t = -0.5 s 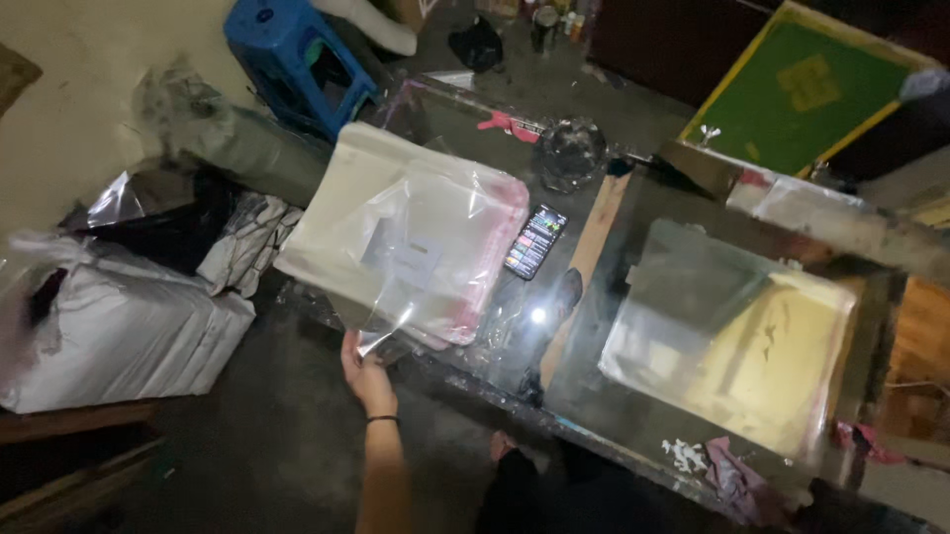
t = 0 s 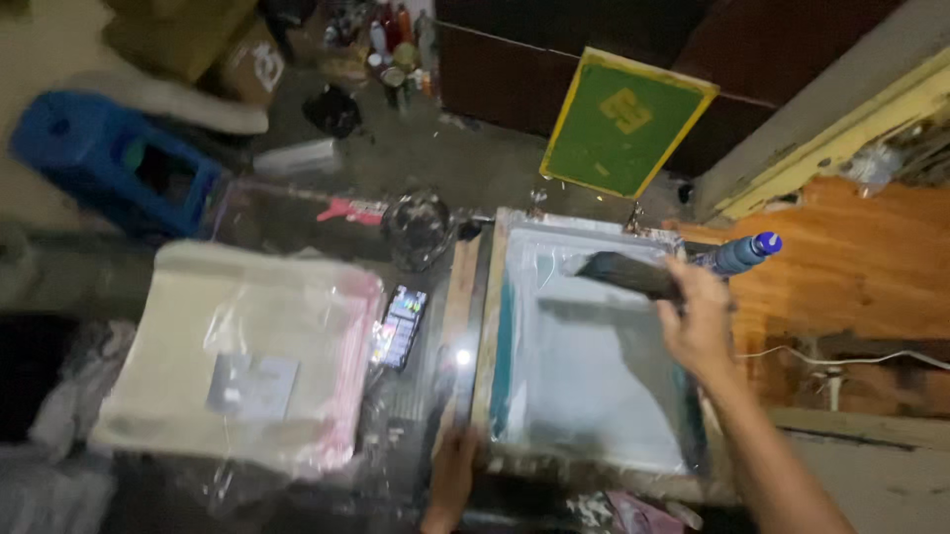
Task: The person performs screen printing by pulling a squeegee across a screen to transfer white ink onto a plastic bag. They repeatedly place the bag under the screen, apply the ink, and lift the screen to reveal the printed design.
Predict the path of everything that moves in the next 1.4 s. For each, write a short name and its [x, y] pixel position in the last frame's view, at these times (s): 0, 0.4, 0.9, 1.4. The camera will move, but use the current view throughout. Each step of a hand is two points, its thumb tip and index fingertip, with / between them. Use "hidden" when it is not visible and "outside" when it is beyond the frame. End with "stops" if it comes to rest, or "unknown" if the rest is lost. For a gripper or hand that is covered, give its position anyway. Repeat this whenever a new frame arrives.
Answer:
wooden-framed printing screen: [597, 353] [582, 345] [577, 342] [583, 334]
black squeegee: [646, 277] [603, 261] [593, 437] [601, 288]
left hand: [473, 423]/[474, 451] [472, 427]/[470, 451] [470, 416]/[473, 418] [470, 427]/[470, 444]
right hand: [663, 304]/[666, 259] [602, 275]/[585, 249] [599, 442]/[580, 426] [595, 299]/[587, 277]

